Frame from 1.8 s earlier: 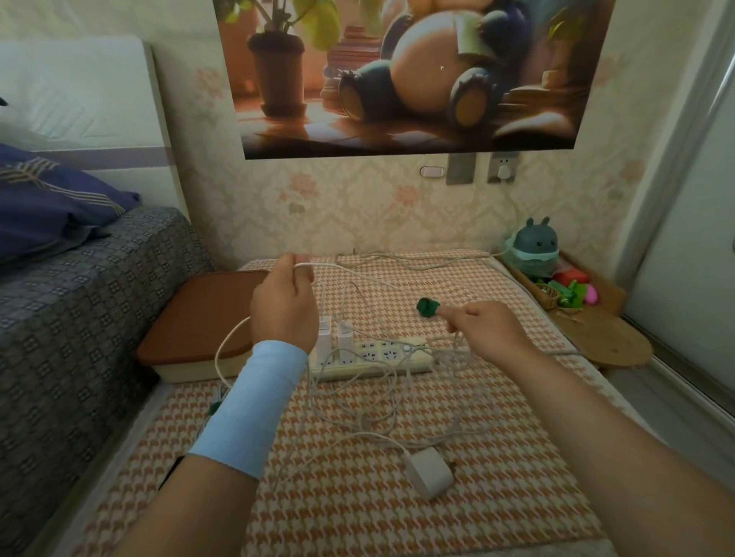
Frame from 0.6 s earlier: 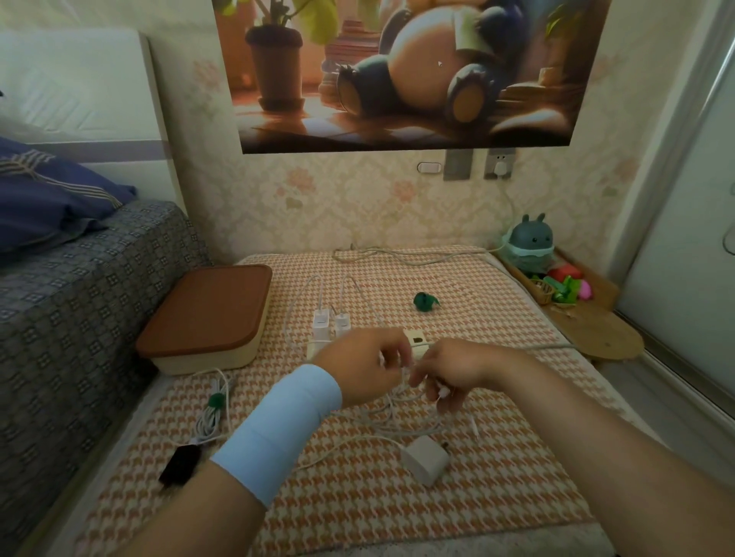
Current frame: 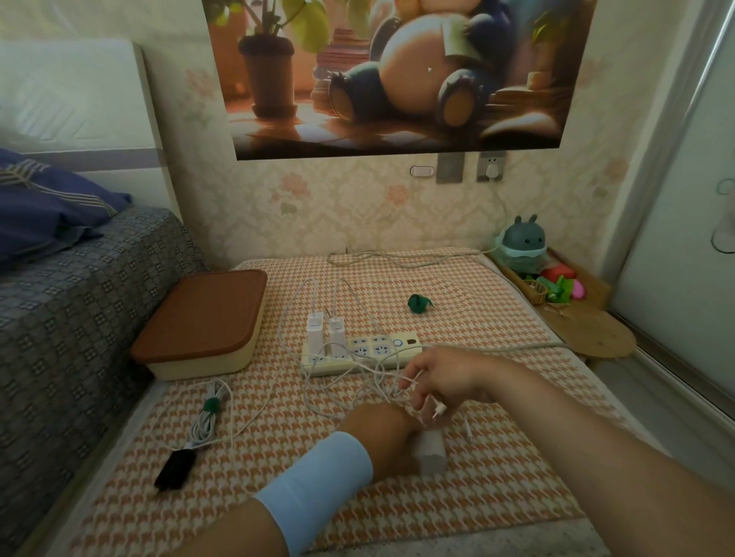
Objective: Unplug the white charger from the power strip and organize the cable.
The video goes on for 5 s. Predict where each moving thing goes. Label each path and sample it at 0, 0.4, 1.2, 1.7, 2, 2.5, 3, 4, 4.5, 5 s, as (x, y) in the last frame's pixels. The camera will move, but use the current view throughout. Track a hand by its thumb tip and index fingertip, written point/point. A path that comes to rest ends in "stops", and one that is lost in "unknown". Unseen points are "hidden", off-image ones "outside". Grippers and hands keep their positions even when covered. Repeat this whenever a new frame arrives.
white charger with cable: (428, 450) (405, 436) (404, 478) (387, 421) (382, 427) (433, 379) (383, 392) (440, 403) (385, 453) (417, 434)
left hand: (418, 456)/(414, 433) (385, 423)/(387, 419) (345, 484)/(341, 447) (349, 365)/(348, 388) (376, 351)/(366, 347) (314, 284)/(319, 307) (302, 231)/(315, 243) (299, 261)/(300, 276) (282, 264)/(274, 284) (271, 298)/(266, 313)
right hand: (424, 393)/(405, 392) (378, 425)/(370, 409) (361, 472)/(365, 464) (363, 377)/(349, 394) (389, 383)/(361, 382) (416, 334)/(406, 329) (314, 329)/(311, 320) (353, 377)/(364, 411) (349, 391)/(354, 416) (355, 354)/(346, 387)

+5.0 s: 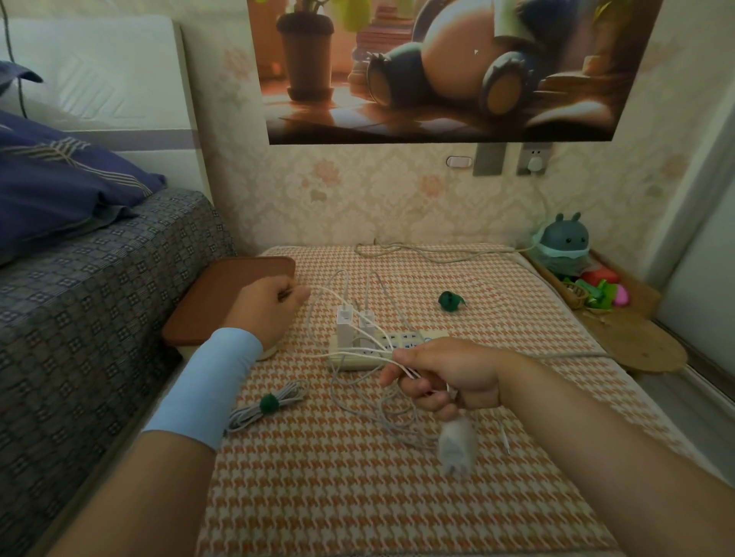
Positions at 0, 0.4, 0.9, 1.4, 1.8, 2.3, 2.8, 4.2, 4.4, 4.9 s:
white charger with cable: (456, 443) (483, 427) (463, 393) (439, 405) (467, 406) (461, 420) (482, 414) (417, 335) (405, 321) (387, 337)
left hand: (305, 288)/(299, 304) (407, 389)/(408, 346) (407, 358)/(407, 354) (380, 289)/(396, 319) (397, 290)/(427, 304) (389, 336)/(440, 304) (430, 369)/(410, 358) (378, 312)/(382, 319) (400, 288)/(418, 307) (397, 299)/(407, 308)
right hand: (392, 353)/(381, 387) (412, 349)/(408, 381) (437, 316)/(427, 338) (406, 317)/(387, 340) (384, 377)/(383, 368) (428, 378)/(426, 391) (440, 366)/(430, 381) (413, 323)/(402, 303) (397, 308)/(391, 295) (401, 324)/(406, 297)

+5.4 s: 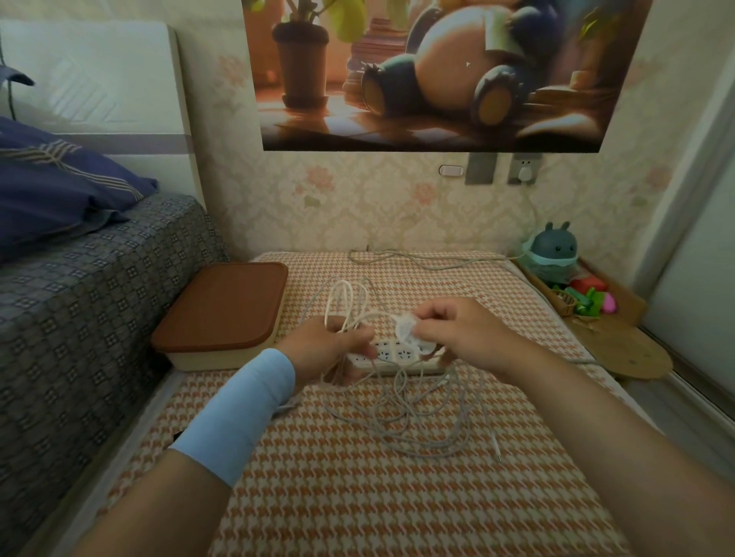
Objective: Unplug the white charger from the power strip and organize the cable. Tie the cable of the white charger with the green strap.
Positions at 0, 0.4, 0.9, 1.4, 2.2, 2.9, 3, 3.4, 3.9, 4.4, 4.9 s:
white charger with cable: (411, 331) (408, 447) (391, 473) (368, 443) (387, 368) (385, 422) (384, 422) (336, 434) (310, 468) (325, 451) (314, 474)
green strap: (443, 308) (443, 308) (443, 308) (439, 303) (434, 297) (382, 351) (368, 362) (332, 374) (323, 399) (339, 382) (347, 424)
left hand: (375, 328)/(373, 338) (397, 424)/(368, 422) (334, 453)/(322, 448) (336, 398)/(344, 392) (376, 323)/(394, 321) (353, 367)/(376, 325) (341, 371)/(365, 332) (317, 375)/(331, 358) (310, 403)/(323, 387) (301, 406)/(311, 374) (263, 448)/(250, 454)
right hand: (410, 329)/(404, 329) (386, 422)/(375, 338) (348, 469)/(337, 419) (406, 321)/(390, 323) (433, 307)/(427, 289) (385, 359)/(362, 334) (378, 349)/(357, 339) (331, 379)/(325, 365) (336, 394)/(328, 404) (354, 372)/(355, 389) (332, 407)/(336, 397)

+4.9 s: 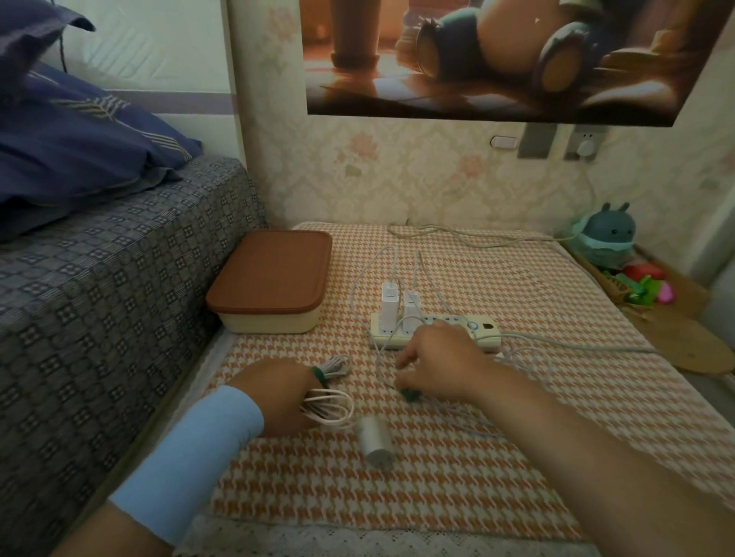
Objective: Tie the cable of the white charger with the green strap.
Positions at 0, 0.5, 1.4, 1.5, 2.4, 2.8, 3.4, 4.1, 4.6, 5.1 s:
white charger with cable: (373, 440) (352, 440) (335, 428) (335, 427) (333, 416) (375, 398) (425, 352) (418, 380) (397, 407) (396, 437)
green strap: (410, 394) (309, 381) (336, 390) (339, 391) (382, 306) (417, 321) (455, 282) (458, 277) (481, 258) (497, 252)
left hand: (323, 410)/(310, 416) (289, 419)/(305, 410) (328, 379)/(338, 374) (325, 380)/(333, 377) (323, 377)/(308, 361) (368, 313)/(384, 315) (442, 290)/(427, 310) (401, 294)/(411, 313) (456, 337)/(447, 358) (437, 332)/(437, 354)
right hand: (391, 377)/(393, 367) (303, 393)/(300, 375) (341, 368)/(338, 382) (342, 369)/(337, 385) (384, 316)/(369, 317) (379, 333)/(384, 346) (416, 305)/(418, 295) (412, 314)/(434, 296) (445, 284)/(469, 273) (499, 236)/(483, 270)

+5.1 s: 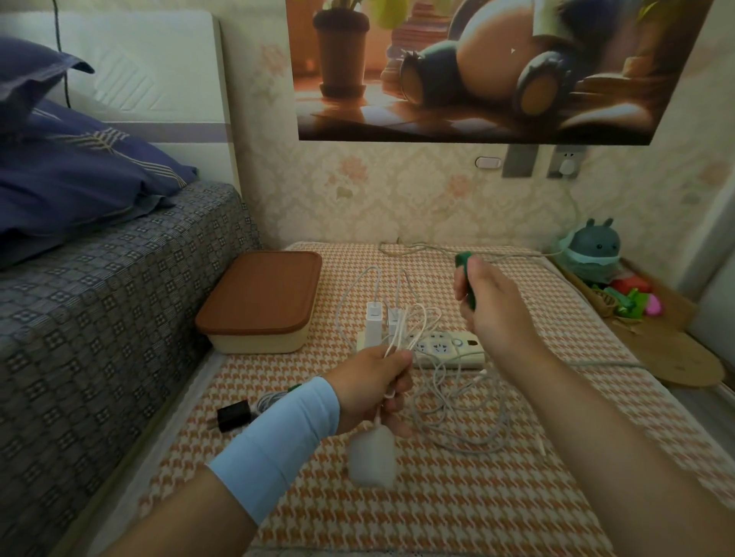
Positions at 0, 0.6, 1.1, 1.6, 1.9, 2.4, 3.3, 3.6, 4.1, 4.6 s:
white charger with cable: (372, 456) (341, 415) (355, 415) (345, 396) (343, 404) (411, 380) (415, 387) (341, 432) (344, 415) (342, 405)
green strap: (465, 273) (394, 322) (384, 326) (385, 323) (395, 354) (394, 371) (395, 374) (404, 370) (360, 343) (344, 323)
left hand: (413, 351)/(413, 372) (407, 337)/(405, 350) (401, 358)/(401, 354) (363, 301)/(365, 314) (400, 343)/(402, 367) (402, 351)/(395, 371) (401, 349)/(396, 367) (399, 358)/(395, 378) (348, 324)/(356, 337) (334, 303)/(346, 320)
right hand: (467, 257)/(454, 290) (395, 328)/(407, 364) (392, 330)/(413, 382) (410, 349)/(394, 357) (431, 341)/(411, 341) (413, 341)/(402, 387) (417, 369)/(408, 384) (407, 351)/(418, 358) (375, 345)/(373, 354) (367, 338)/(357, 328)

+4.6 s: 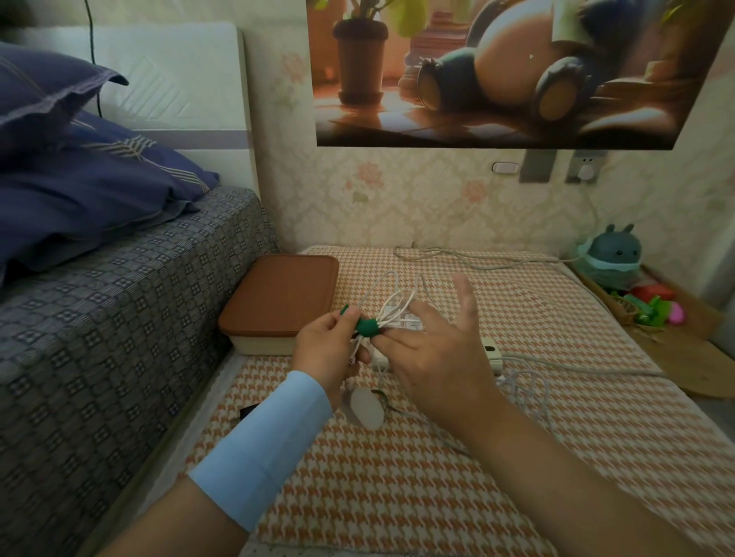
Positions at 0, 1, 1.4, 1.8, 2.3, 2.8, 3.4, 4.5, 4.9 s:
white charger with cable: (364, 408) (348, 397) (358, 404) (378, 404) (352, 441) (356, 379) (344, 419) (338, 452) (328, 449)
green strap: (366, 327) (380, 332) (389, 345) (380, 351) (375, 371) (359, 325) (268, 372) (262, 423) (260, 440)
curled green strap: hidden hidden hidden (304, 422) (304, 422) (304, 422) (304, 422) (361, 410) hidden
left hand: (357, 308)/(368, 324) (375, 311)/(379, 317) (390, 321)/(393, 335) (377, 333)/(384, 343) (387, 354)/(400, 376) (357, 320)/(360, 322) (263, 379)/(246, 351) (287, 451)/(297, 417) (237, 450)/(262, 422)
right hand: (390, 342)/(379, 333) (391, 325)/(384, 317) (393, 370)/(390, 344) (400, 346)/(396, 354) (388, 351)/(391, 360) (343, 365)/(348, 334) (303, 389)/(324, 408) (381, 419)/(385, 415) (322, 470)/(319, 430)

